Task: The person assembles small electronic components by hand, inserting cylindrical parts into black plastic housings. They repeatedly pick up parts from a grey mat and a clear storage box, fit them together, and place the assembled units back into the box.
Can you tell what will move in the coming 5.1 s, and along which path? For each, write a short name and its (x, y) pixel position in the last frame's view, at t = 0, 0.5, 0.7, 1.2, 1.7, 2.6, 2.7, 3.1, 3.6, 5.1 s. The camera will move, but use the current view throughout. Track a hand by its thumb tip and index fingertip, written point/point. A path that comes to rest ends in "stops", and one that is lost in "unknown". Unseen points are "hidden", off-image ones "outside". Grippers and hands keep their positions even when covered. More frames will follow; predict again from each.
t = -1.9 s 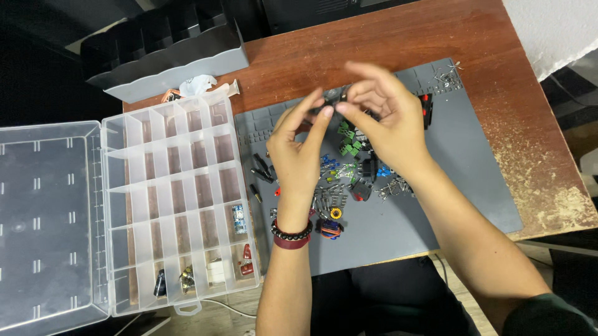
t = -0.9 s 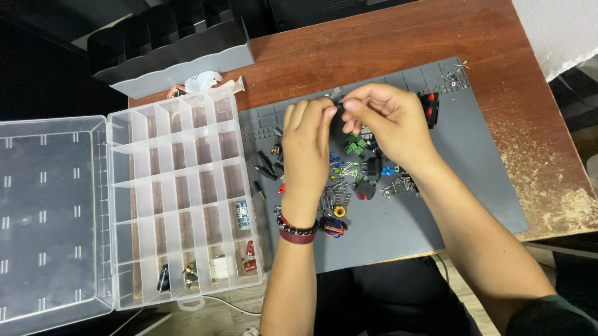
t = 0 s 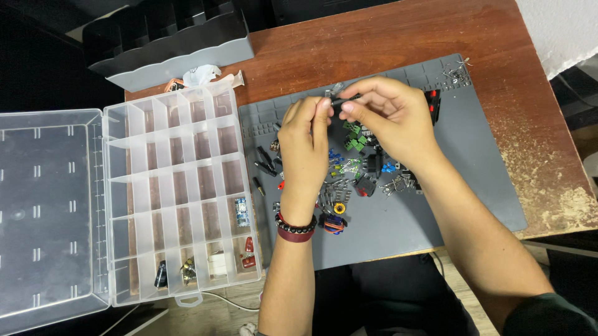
left hand: (325, 100)/(331, 117) (343, 109)/(337, 95) (339, 104)/(339, 91) (333, 104)/(336, 96) (332, 104)/(333, 94) (328, 103)/(335, 105) (330, 103)/(335, 108) (326, 101)/(332, 112) (326, 105)/(332, 112) (332, 108)/(336, 100)
right hand: (345, 106)/(340, 92) (353, 93)/(349, 93) (356, 89)/(351, 96) (348, 103)/(341, 96) (345, 107)/(342, 96) (341, 105)/(336, 100) (343, 105)/(337, 100) (345, 107)/(342, 81) stops

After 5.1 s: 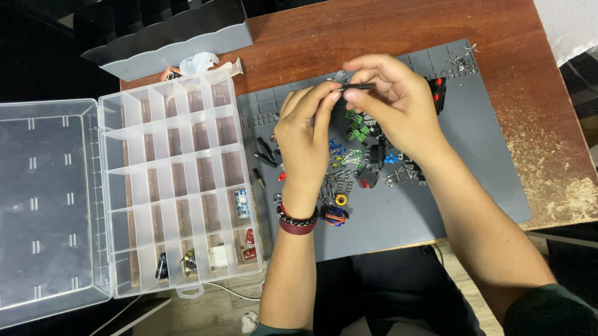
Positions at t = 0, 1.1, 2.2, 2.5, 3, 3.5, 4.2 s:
left hand: (334, 95)/(338, 88) (334, 92)/(337, 85) (331, 87)/(336, 98) (327, 87)/(334, 109) (327, 88)/(325, 120) (327, 89)/(332, 121) (330, 92)/(338, 103)
right hand: (347, 95)/(346, 70) (358, 79)/(351, 103) (350, 86)/(345, 88) (343, 92)/(343, 80) (345, 99)/(345, 86) (344, 100)/(345, 86) (352, 89)/(349, 86)

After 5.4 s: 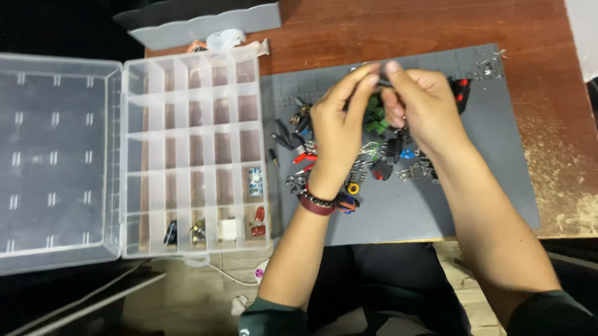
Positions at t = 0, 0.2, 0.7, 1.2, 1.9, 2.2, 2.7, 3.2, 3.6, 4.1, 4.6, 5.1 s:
black cylindrical audio plug: (383, 82) (387, 77) (187, 203) (140, 246) hidden hidden hidden hidden hidden hidden hidden hidden
black cylindrical audio plug: (282, 129) (282, 129) (282, 129) (282, 129) (283, 127) (283, 127) (283, 126) (383, 70) (379, 79) stops
left hand: (372, 79)/(377, 63) (383, 85)/(384, 61) (194, 215)/(177, 194) (115, 233)/(116, 231) (260, 146)/(284, 119) (266, 130)/(286, 131) (273, 143)/(284, 136) (377, 88)/(370, 60) (368, 82)/(375, 62) (366, 83)/(370, 76) (365, 82)/(373, 83) (367, 83)/(372, 87)
right hand: (393, 62)/(386, 101) (403, 55)/(386, 96) (383, 65)/(380, 91) (392, 61)/(388, 86) (393, 61)/(388, 86) (389, 65)/(387, 91) (387, 64)/(385, 92) (384, 80)/(371, 76) (375, 83)/(372, 74) (373, 86)/(371, 81) (376, 81)/(376, 73) (389, 73)/(386, 82)

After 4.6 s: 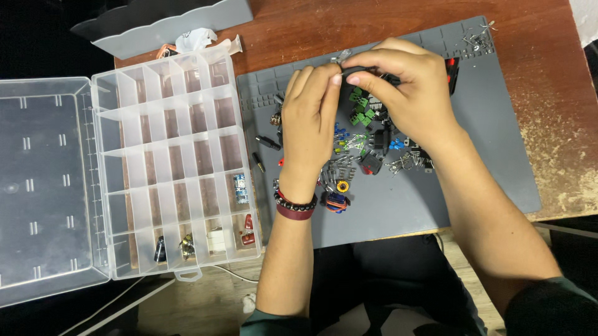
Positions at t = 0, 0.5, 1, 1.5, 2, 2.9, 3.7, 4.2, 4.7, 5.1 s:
black cylindrical audio plug: (355, 71) (352, 71) (352, 75) (352, 75) (355, 74) (351, 72) (350, 76) (341, 69) (343, 73) (353, 70)
left hand: (333, 78)/(343, 78) (335, 78)/(343, 81) (337, 79)/(343, 84) (335, 80)/(344, 87) (333, 80)/(337, 95) (330, 75)/(337, 71) (331, 76)/(338, 73) (320, 74)/(325, 69) (329, 73)/(337, 70) (329, 70)/(338, 77)
right hand: (347, 75)/(346, 66) (361, 64)/(359, 74) (363, 68)/(357, 49) (360, 70)/(353, 67) (352, 83)/(353, 70) (352, 75)/(353, 75) (361, 59)/(362, 92) (358, 62)/(359, 77) (357, 67)/(346, 78) (344, 84)/(347, 47)

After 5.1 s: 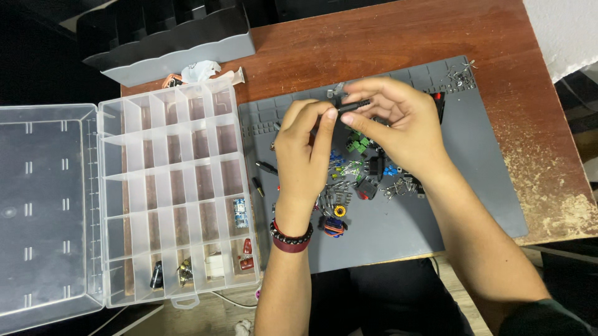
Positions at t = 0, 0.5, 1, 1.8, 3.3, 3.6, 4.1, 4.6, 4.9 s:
left hand: (329, 107)/(338, 112) (327, 108)/(335, 129) (332, 108)/(331, 94) (330, 107)/(337, 107) (328, 106)/(331, 108) (325, 105)/(330, 119) (332, 109)/(335, 101) stops
right hand: (342, 118)/(345, 86) (344, 115)/(344, 108) (352, 103)/(346, 95) (346, 113)/(346, 99) (347, 115)/(347, 102) (342, 118)/(344, 108) (350, 109)/(350, 97) (352, 103)/(344, 105) (348, 109)/(349, 97)

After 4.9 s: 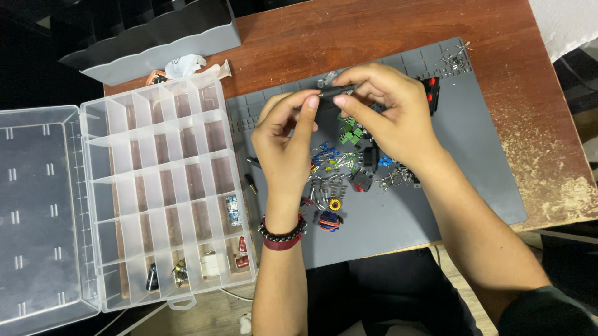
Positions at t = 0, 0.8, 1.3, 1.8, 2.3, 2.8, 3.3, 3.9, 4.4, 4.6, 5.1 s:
left hand: (314, 99)/(318, 93) (312, 100)/(321, 97) (305, 96)/(314, 97) (310, 100)/(317, 100) (312, 101)/(319, 110) (313, 101)/(319, 110) (318, 102)/(323, 100) stops
right hand: (336, 99)/(337, 87) (347, 83)/(350, 105) (341, 91)/(339, 97) (335, 104)/(331, 91) (336, 103)/(332, 85) (334, 106)/(336, 92) (335, 107)/(333, 90) (334, 105)/(339, 94) (338, 98)/(338, 99) (335, 106)/(338, 82) (334, 109)/(335, 95)

